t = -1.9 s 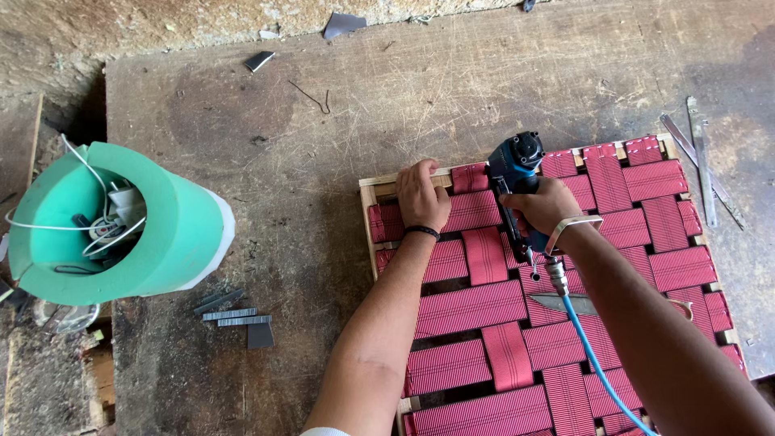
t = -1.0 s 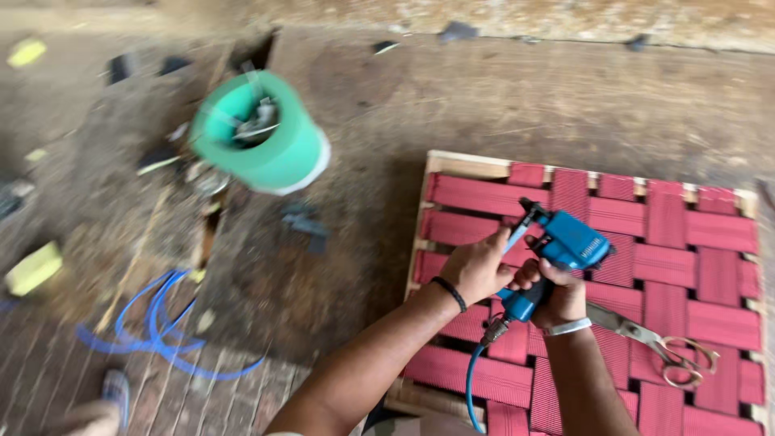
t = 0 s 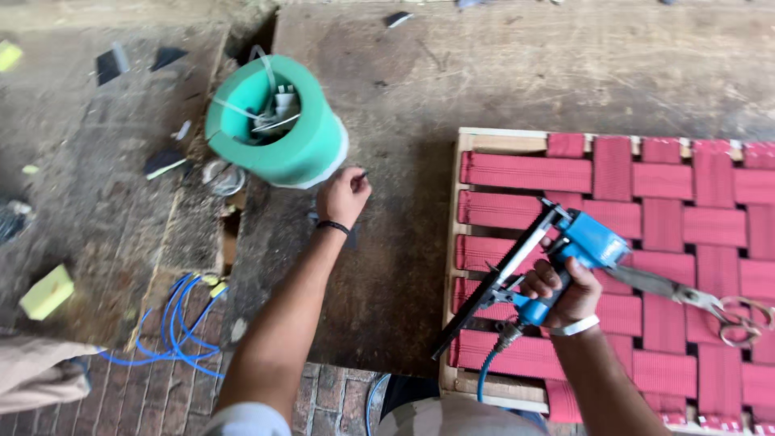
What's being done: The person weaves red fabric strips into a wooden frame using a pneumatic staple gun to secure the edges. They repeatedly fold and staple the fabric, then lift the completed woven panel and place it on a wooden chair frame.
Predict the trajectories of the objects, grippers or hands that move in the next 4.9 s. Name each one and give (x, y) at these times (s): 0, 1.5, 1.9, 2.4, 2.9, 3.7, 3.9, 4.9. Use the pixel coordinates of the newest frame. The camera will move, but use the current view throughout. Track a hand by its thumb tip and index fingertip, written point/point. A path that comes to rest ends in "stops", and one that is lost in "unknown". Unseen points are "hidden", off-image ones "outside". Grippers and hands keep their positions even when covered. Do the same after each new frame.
blue pneumatic staple gun: (567, 254) (675, 231) (623, 208) (630, 145) (614, 148) (727, 263) stops
red webbing strap: (559, 394) (559, 394) (559, 394) (559, 394) (559, 394) (559, 394) (593, 431) outside
left hand: (366, 180)/(364, 172) (577, 287)/(570, 254) (559, 204)/(576, 236) (547, 235)/(540, 193) (548, 236)/(543, 191) (526, 292)/(524, 278) (520, 361)/(517, 352) (549, 348)/(568, 363)
right hand: (576, 260)/(546, 245) (685, 246)/(652, 230) (622, 220)/(593, 207) (612, 160)/(614, 165) (596, 166)/(598, 173) (584, 371)/(584, 356) (566, 405)/(578, 376) (582, 399)/(582, 415)

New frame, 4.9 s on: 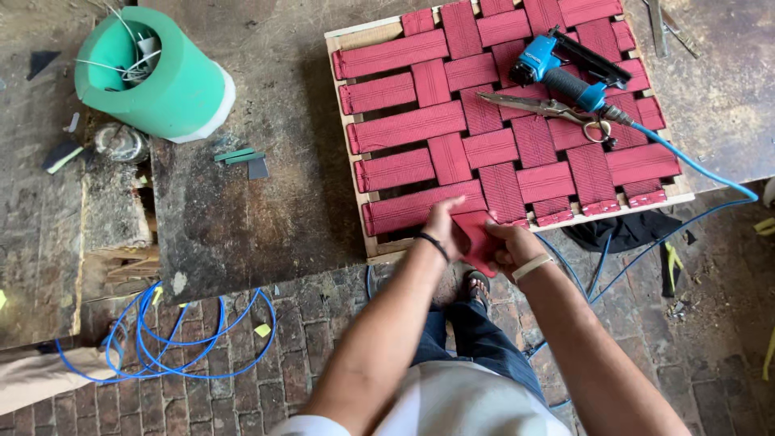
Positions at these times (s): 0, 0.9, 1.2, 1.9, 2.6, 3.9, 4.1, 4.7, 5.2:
blue pneumatic staple gun: (564, 73) (564, 73) (564, 73) (564, 73) (564, 73) (524, 256) (515, 256) (489, 247) (516, 233)
red webbing strap: (475, 240) (478, 238) (465, 220) (464, 251) (472, 233) (477, 232) (481, 231) (487, 220) (481, 226)
left hand: (463, 198)/(484, 209) (477, 195)/(478, 200) (475, 221)/(488, 234) (479, 307)/(485, 324) (467, 242)/(461, 241) (474, 250)/(470, 242) (474, 249)/(472, 241) (476, 244)/(475, 239) (470, 242)/(467, 238)
right hand: (492, 221)/(495, 234) (500, 239)/(504, 181) (493, 228)/(493, 171) (488, 229)/(478, 160) (544, 125)/(561, 92) (516, 277)/(529, 292) (509, 275)/(520, 290) (483, 264)/(502, 279) (511, 252)/(522, 264)

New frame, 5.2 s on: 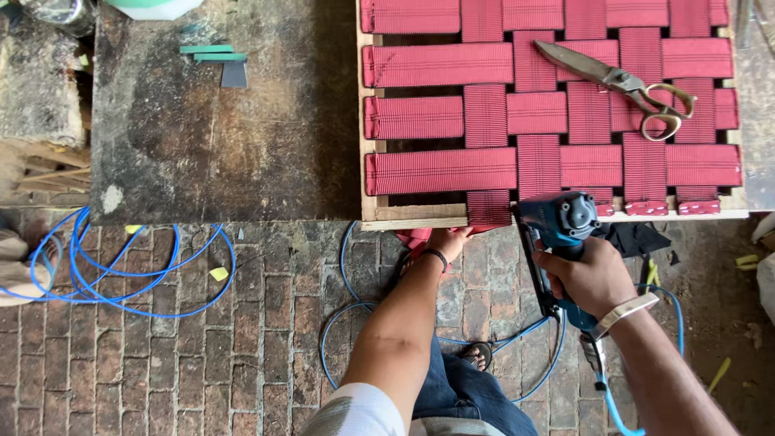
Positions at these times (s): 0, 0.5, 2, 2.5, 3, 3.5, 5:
blue pneumatic staple gun: (557, 240) (658, 232) (679, 50) (679, 50) (679, 50) (679, 50) (596, 250)
large metal scissors: (620, 81) (620, 81) (609, 87) (597, 240) (570, 241) (553, 237) (605, 108)
red webbing strap: (488, 207) (498, 219) (461, 229) (468, 235) (472, 232) (460, 204) (489, 212)
red webbing strap: hidden hidden hidden hidden hidden (482, 281) (456, 267)
left hand: (473, 223)/(469, 218) (481, 254)/(479, 254) (470, 250)/(462, 253) (474, 256)/(443, 257) (479, 254)/(473, 263) (485, 277)/(460, 271) (486, 223)/(476, 219)
right hand: (541, 259)/(550, 276) (634, 242)/(629, 223) (603, 138)/(616, 131) (613, 248)/(606, 247) (585, 252)/(591, 242) (558, 251)/(559, 245) (582, 280)/(594, 276)

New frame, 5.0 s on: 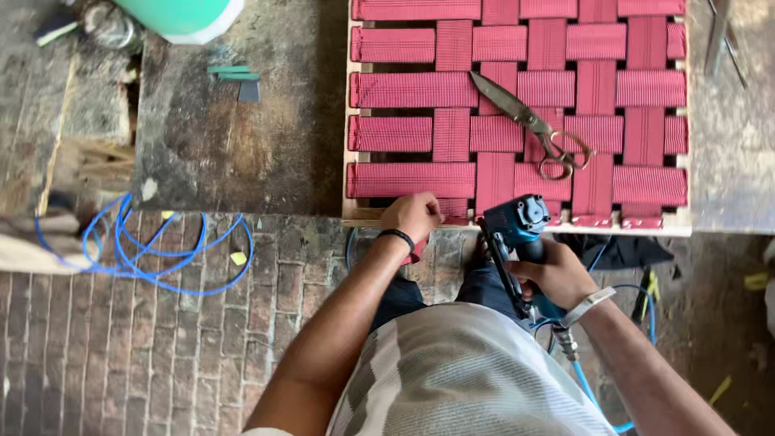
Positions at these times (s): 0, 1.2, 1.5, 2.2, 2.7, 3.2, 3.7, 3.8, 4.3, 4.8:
blue pneumatic staple gun: (518, 242) (478, 244) (498, 239) (616, 154) (603, 169) stops
red webbing strap: (453, 208) (459, 210) (451, 140) stops
red webbing strap: (415, 252) (400, 253) (400, 252) (404, 245) (400, 224) (394, 203) (400, 216) (398, 214) (395, 201) (387, 94)
left hand: (444, 216)/(436, 213) (436, 217)/(428, 214) (437, 215)/(427, 214) (406, 203)/(399, 205) (374, 176)/(366, 181) (382, 151)/(385, 142) (426, 141)/(413, 131) (426, 145)/(419, 132) (400, 146)/(405, 130) (404, 57)/(398, 52)
right hand: (511, 268)/(522, 266) (454, 261)/(465, 269) (474, 261)/(484, 263) (585, 182)/(595, 164) (411, 228)/(405, 217) (403, 191)/(404, 173) (419, 181)/(438, 175) (421, 178)/(443, 172) (405, 168)/(420, 156) (360, 98)/(399, 54)

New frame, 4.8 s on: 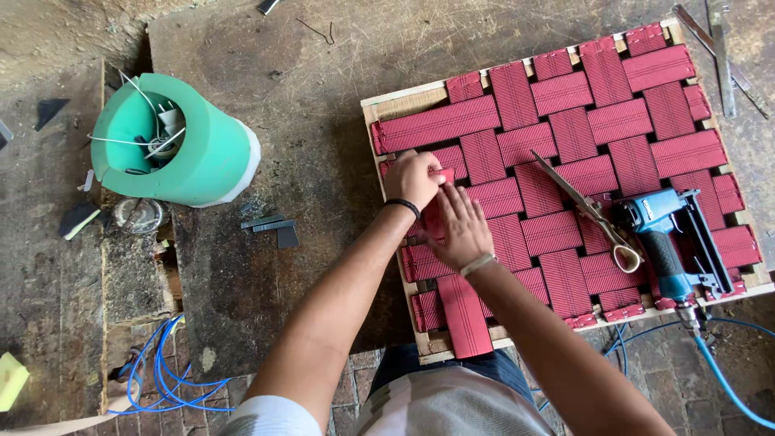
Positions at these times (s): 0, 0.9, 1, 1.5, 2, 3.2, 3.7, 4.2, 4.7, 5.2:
red webbing strap: (436, 218) (428, 207) (428, 207) (432, 207) (436, 209) (413, 132) stops
left hand: (439, 177)/(432, 173) (444, 165)/(435, 169) (448, 160)/(435, 163) (443, 168)/(434, 164) (430, 156)/(427, 151) (405, 101)/(404, 90) (405, 104)/(405, 93) (404, 101)/(401, 101) (405, 103)/(400, 95) (409, 101)/(406, 96)
right hand: (416, 233)/(441, 183) (415, 207)/(442, 188) (415, 207)/(442, 186) (419, 205)/(444, 184) (451, 195)/(451, 188) (450, 155)/(450, 140) (424, 96)/(425, 90) (420, 95)/(428, 94) (419, 94)/(433, 96) (461, 113)/(470, 110)

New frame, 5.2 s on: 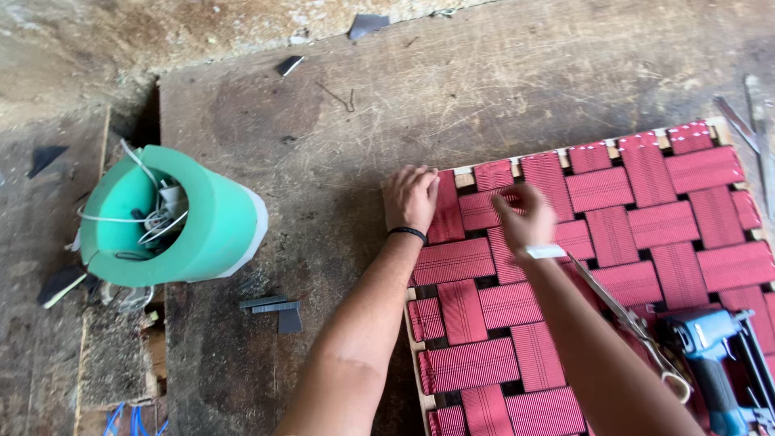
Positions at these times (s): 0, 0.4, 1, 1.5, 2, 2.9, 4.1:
blue pneumatic staple gun: (714, 361) (719, 350) (624, 274) (486, 185) (479, 190) (457, 186) (601, 222)
red webbing strap: (446, 212) (449, 208) (449, 210) (455, 208) (456, 216) (447, 215) (471, 309)
left hand: (437, 179)/(433, 173) (441, 172)/(434, 171) (441, 176)/(430, 174) (443, 173)/(438, 172) (437, 186)/(427, 153) (417, 184)/(411, 160) (423, 180)/(417, 161)
right hand: (494, 199)/(503, 195) (698, 388)/(750, 367) (607, 302)/(630, 309) (476, 202)/(481, 207) (469, 209)/(478, 214) (449, 206)/(454, 208) (538, 378)/(543, 373)

